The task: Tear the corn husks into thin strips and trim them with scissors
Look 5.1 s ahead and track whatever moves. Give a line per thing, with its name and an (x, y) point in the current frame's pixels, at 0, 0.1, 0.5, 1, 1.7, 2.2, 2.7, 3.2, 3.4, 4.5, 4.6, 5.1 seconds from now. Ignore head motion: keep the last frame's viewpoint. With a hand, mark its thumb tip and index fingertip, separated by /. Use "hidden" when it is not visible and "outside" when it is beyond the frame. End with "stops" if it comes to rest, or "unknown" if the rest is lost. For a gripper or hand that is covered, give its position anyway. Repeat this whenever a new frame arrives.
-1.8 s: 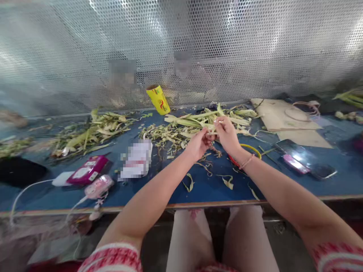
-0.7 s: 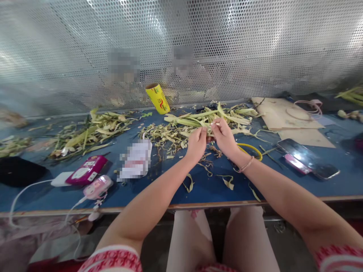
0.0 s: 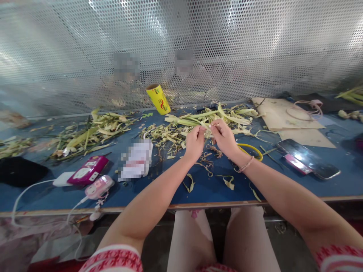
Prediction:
left hand: (205, 124)/(206, 134) (204, 124)/(205, 134) (198, 124)/(201, 132) (201, 124)/(202, 133) (207, 123)/(206, 133) (206, 126)/(205, 132) (207, 130)/(207, 134) (209, 130)/(207, 134) (211, 130)/(208, 135) stops
right hand: (208, 126)/(210, 128) (209, 125)/(211, 127) (210, 125)/(211, 127) (217, 119)/(219, 122) (213, 120)/(216, 123) (209, 122)/(213, 130) (209, 126)/(211, 134) (211, 126)/(212, 132) (212, 125)/(214, 131) (212, 122)/(216, 130) stops

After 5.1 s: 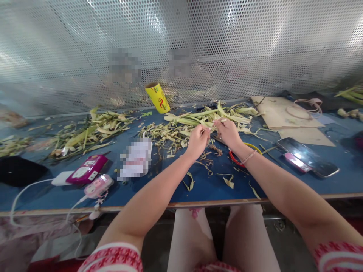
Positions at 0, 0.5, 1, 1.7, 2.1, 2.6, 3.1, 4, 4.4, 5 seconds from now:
thin corn husk strip: (212, 129) (210, 131) (209, 132) (206, 131) (205, 130) (203, 127) (203, 130) (203, 131) (207, 130) (208, 129)
left hand: (212, 127)/(207, 135) (208, 126)/(203, 131) (206, 125)/(203, 126) (204, 125)/(195, 124) (203, 126)/(196, 124) (201, 125)/(201, 124) (202, 126)/(205, 124) (203, 128)/(205, 125) (207, 131)/(209, 130) (207, 132)/(209, 131)
right hand: (212, 119)/(216, 127) (210, 119)/(215, 128) (211, 120)/(213, 127) (209, 127)/(210, 126) (208, 128)/(208, 128) (207, 131)/(207, 128) (205, 137)/(206, 121) (204, 135)/(202, 137) (208, 127)/(205, 129) (209, 127)/(209, 129)

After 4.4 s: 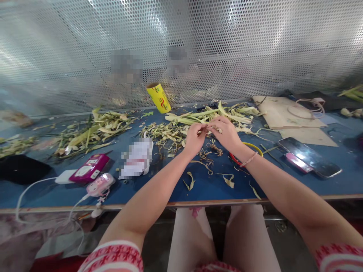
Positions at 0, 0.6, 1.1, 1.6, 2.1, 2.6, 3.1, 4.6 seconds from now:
left hand: (207, 130)/(210, 130) (207, 132)/(209, 131) (209, 132)/(209, 130) (210, 133)/(208, 129) (210, 132)/(206, 128) (205, 129)/(204, 128) (205, 128)/(200, 128) (208, 131)/(209, 131)
right hand: (209, 127)/(206, 129) (209, 126)/(210, 129) (208, 126)/(210, 128) (208, 127)/(211, 128) (209, 127)/(212, 127) (210, 129)/(210, 131) (212, 130)/(210, 128) (214, 120)/(213, 123)

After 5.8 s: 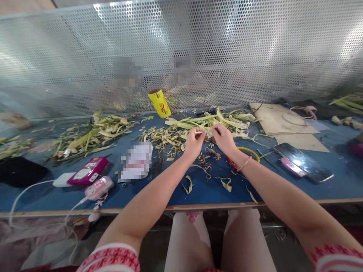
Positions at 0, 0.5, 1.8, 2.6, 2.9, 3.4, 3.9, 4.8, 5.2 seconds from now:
left hand: (207, 131)/(204, 133) (208, 134)/(208, 136) (209, 135)/(205, 135) (207, 133)/(206, 135) (204, 131)/(205, 133) (202, 131)/(204, 132) stops
right hand: (212, 129)/(213, 133) (211, 131)/(208, 136) (205, 131)/(206, 132) (207, 133)/(200, 133) (210, 135)/(199, 133) (209, 135)/(199, 131) (208, 137)/(198, 131) (207, 139)/(196, 132) (208, 137)/(199, 135)

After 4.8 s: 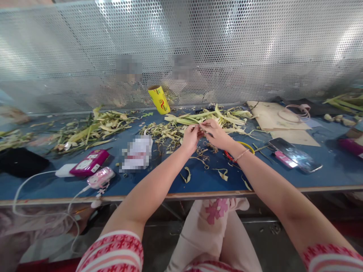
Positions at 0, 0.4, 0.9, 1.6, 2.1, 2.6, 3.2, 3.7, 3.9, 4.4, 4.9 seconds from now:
right hand: (205, 133)/(195, 126) (206, 131)/(198, 130) (207, 129)/(200, 130) (206, 130)/(201, 130) (208, 129)/(202, 129) (207, 129)/(199, 129) (206, 129)/(197, 127) (205, 130)/(198, 130) (205, 131)/(199, 131) (205, 130)/(201, 130) (206, 129)/(202, 128)

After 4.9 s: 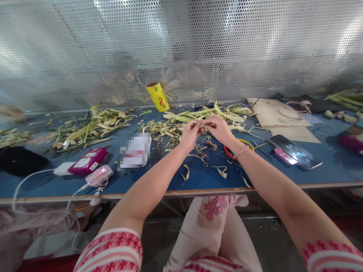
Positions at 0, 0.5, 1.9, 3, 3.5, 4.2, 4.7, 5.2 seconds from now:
right hand: (205, 126)/(201, 125) (206, 126)/(203, 126) (207, 128)/(204, 129) (203, 131)/(200, 133) (205, 120)/(207, 125) (204, 119)/(209, 127) (206, 118)/(209, 124) (210, 116)/(212, 121)

